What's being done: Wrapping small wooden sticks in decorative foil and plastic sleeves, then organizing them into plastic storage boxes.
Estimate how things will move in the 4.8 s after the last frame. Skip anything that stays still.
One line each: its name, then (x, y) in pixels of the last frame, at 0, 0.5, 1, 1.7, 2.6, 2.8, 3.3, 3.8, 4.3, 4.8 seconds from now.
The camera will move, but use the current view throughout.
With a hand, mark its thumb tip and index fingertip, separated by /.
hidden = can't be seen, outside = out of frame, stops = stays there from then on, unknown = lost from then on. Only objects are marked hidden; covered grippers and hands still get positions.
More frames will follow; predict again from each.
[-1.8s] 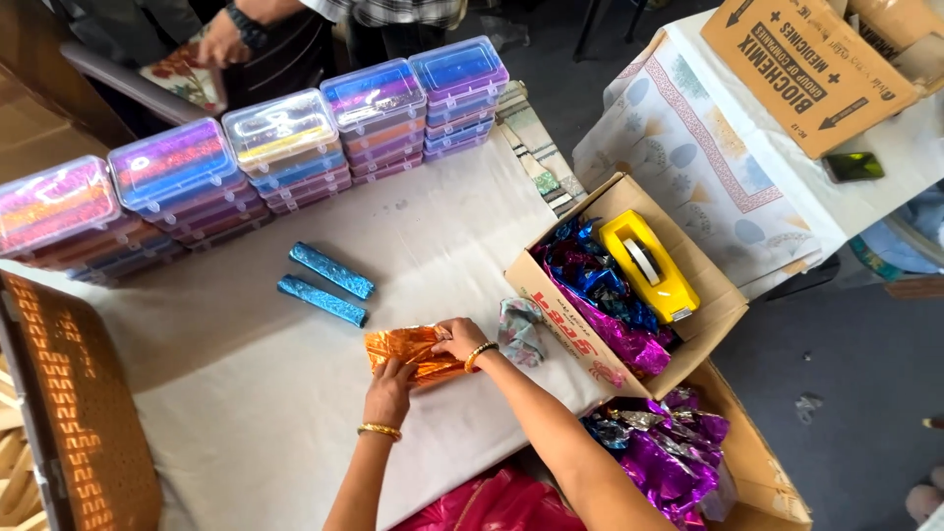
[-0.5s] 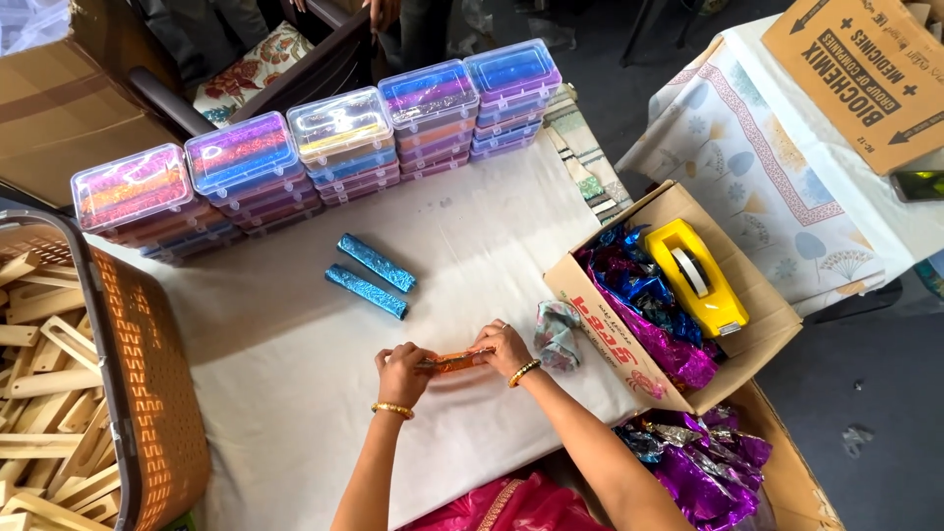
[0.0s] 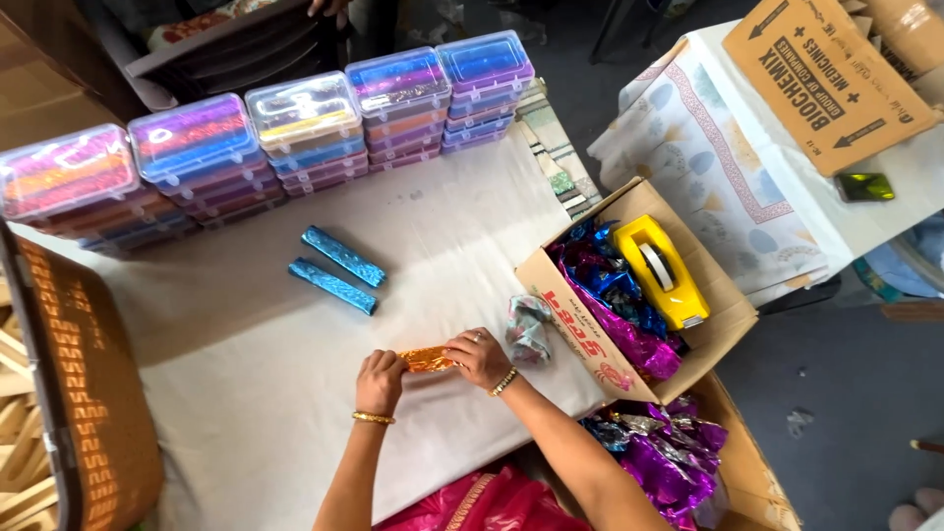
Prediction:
orange foil-wrapped stick: (428, 358) (431, 364) (429, 360) (422, 296) (377, 256) (379, 257) (374, 250) stops
left hand: (405, 366)/(404, 369) (405, 363)/(405, 365) (403, 361)/(407, 360) (371, 345)/(347, 318) (386, 406)/(346, 353) (387, 407)/(347, 353) (389, 406)/(349, 352) (380, 401)/(343, 348) (374, 393)/(347, 352) (374, 401)/(350, 360)
right hand: (453, 361)/(446, 353) (455, 351)/(451, 352) (454, 362)/(450, 351) (452, 307)/(456, 299) (399, 267)/(406, 264) (401, 269)/(408, 262) (419, 263)/(422, 250) (527, 387)/(515, 379) (664, 452)/(656, 444) (587, 468)/(580, 448)

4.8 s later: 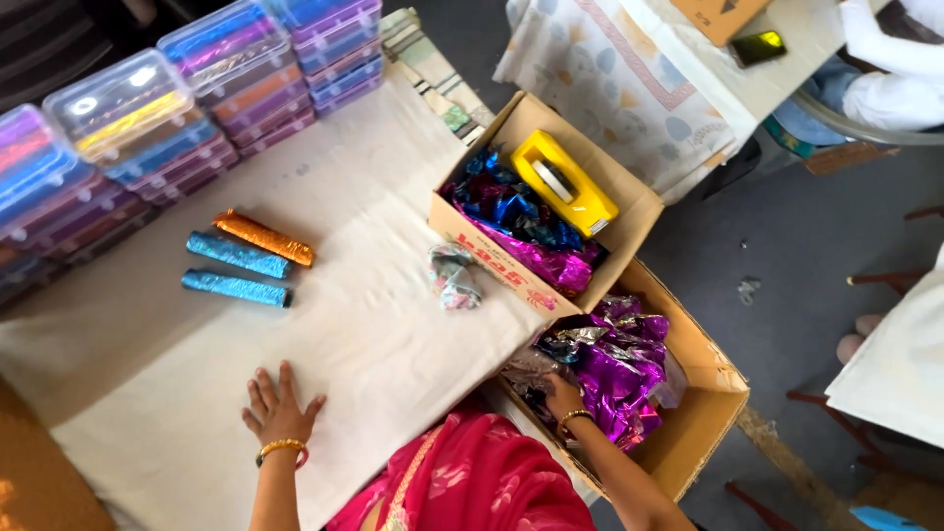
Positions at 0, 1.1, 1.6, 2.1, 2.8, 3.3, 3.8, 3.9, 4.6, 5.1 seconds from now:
empty clear plastic hinged box: hidden hidden hidden hidden (324, 333) (350, 328) (350, 331) (344, 332) (363, 345) (370, 342)
crumpled pale patterned cloth: (454, 276) (454, 276) (454, 276) (454, 276) (454, 276) (454, 276) (454, 276) (454, 276) (408, 276) (335, 332)
left hand: (320, 393)/(283, 360) (330, 419)/(291, 383) (328, 418)/(300, 379) (411, 427)/(414, 427) (304, 401)/(284, 377) (360, 392)/(298, 339) (352, 384)/(301, 335) (344, 376)/(303, 342) (291, 349)/(315, 338) (343, 382)/(289, 352)
right hand: (551, 394)/(541, 377) (685, 280)/(674, 271) unknown

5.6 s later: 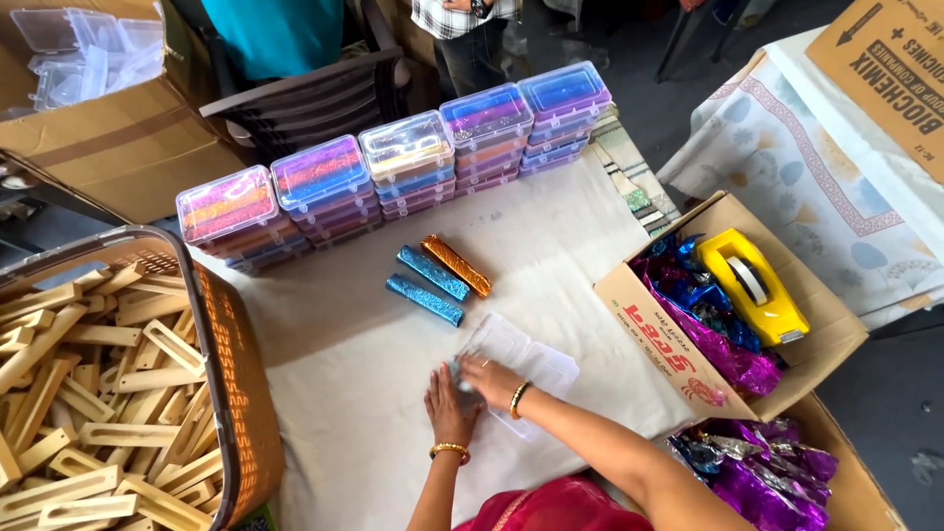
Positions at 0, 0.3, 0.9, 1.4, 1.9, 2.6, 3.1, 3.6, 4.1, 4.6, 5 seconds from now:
empty clear plastic hinged box: (513, 375) (513, 376) (515, 380) (518, 381) (515, 383) (515, 382) (512, 386) (512, 361) (511, 353) stops
crumpled pale patterned cloth: (466, 373) (494, 324) (472, 395) (467, 380) (495, 373) (484, 391) (547, 367) (511, 383) (508, 381) (538, 350) (541, 352)
left hand: (483, 407)/(443, 365) (483, 406)/(442, 365) (480, 404)/(446, 364) (480, 409)/(445, 366) (482, 412)/(447, 365) (482, 411)/(448, 364) (488, 410)/(463, 394) (474, 364)/(470, 362) (506, 410)/(486, 371) (511, 427)/(487, 365) (510, 423)/(486, 367)
right hand: (483, 375)/(465, 364) (500, 341)/(484, 333) (484, 392)/(477, 389) (475, 385)/(464, 380) (493, 382)/(487, 374) (493, 397)/(488, 386) (542, 375)/(549, 354) (504, 391)/(502, 376) (508, 397)/(502, 383) (528, 366)/(526, 356) (534, 362)/(533, 355)

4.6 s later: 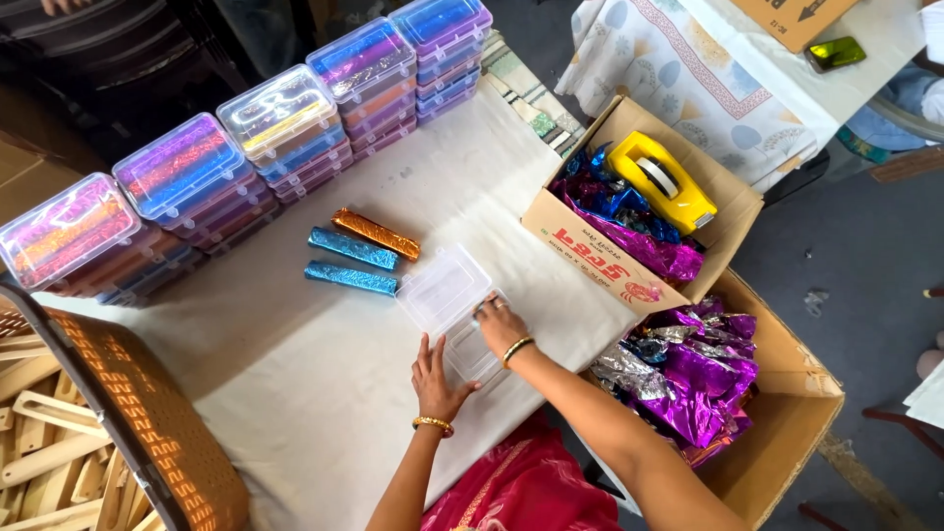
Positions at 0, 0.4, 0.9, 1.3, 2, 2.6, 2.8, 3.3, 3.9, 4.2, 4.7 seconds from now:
crumpled pale patterned cloth: (488, 307) (492, 308) (460, 360) (469, 330) (486, 319) (462, 359) (497, 316) (484, 327) (493, 345) (465, 336) (471, 360)
right hand: (483, 325)/(478, 316) (487, 320)/(484, 312) (470, 365)/(469, 346) (466, 342)/(463, 336) (478, 332)/(474, 326) (473, 374)/(462, 360) (500, 331)/(489, 323) (479, 341)/(468, 335) (496, 360)/(486, 361) (465, 348)/(459, 344) (485, 365)/(473, 349)

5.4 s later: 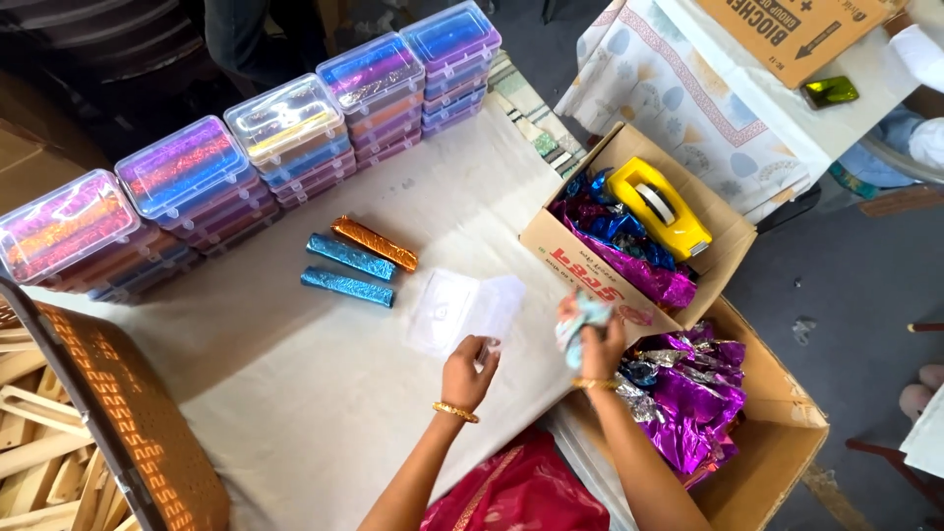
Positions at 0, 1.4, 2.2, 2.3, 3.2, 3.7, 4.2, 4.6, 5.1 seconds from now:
empty clear plastic hinged box: (466, 313) (475, 380) (465, 351) (469, 355) (444, 341) (436, 339) (439, 336) (487, 351) (484, 347)
crumpled pale patterned cloth: (584, 320) (499, 340) (518, 317) (512, 321) (502, 317) (500, 318) (518, 295) (525, 315) (467, 350)
left hand: (497, 356)/(495, 346) (475, 357)/(492, 335) (484, 379)/(491, 364) (485, 380)/(493, 369) (457, 376)/(463, 323) (422, 370)/(430, 315) (450, 375)/(443, 312) (505, 383)/(485, 326) (425, 351)/(463, 336)
right hand: (577, 324)/(579, 307) (499, 337)/(494, 323) (515, 319)/(508, 312) (510, 324)/(502, 315) (503, 322)/(495, 307) (499, 329)/(496, 309) (507, 302)/(507, 279) (525, 312)/(530, 299) (463, 378)/(443, 359)

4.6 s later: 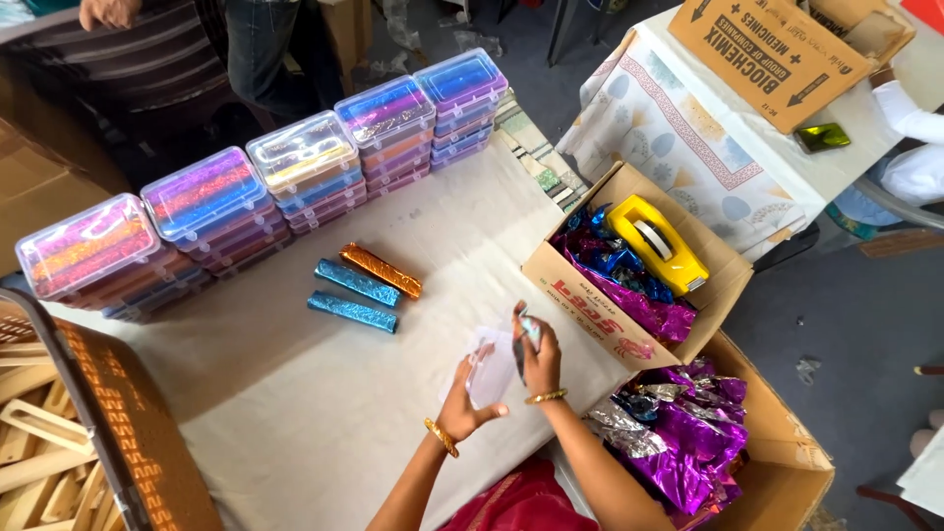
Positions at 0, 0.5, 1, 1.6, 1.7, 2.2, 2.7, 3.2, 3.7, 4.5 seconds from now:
crumpled pale patterned cloth: (527, 335) (467, 368) (464, 384) (458, 360) (476, 336) (533, 335) (531, 348) (491, 326) (468, 321) (462, 340)
left hand: (504, 402)/(486, 345) (426, 367)/(464, 354) (429, 365)/(468, 350) (437, 367)/(465, 353) (439, 365)/(469, 354) (477, 373)/(463, 339) (499, 398)/(487, 353) (477, 420)/(472, 368) (473, 415)/(468, 370) (473, 415)/(465, 371)
right hand: (527, 331)/(531, 318) (463, 396)/(444, 375) (449, 422)/(440, 389) (456, 381)/(441, 359) (469, 358)/(457, 339) (536, 329)/(531, 317) (528, 335)/(527, 317) (479, 345)/(481, 320) (467, 344)/(452, 326) (468, 359)/(450, 349)

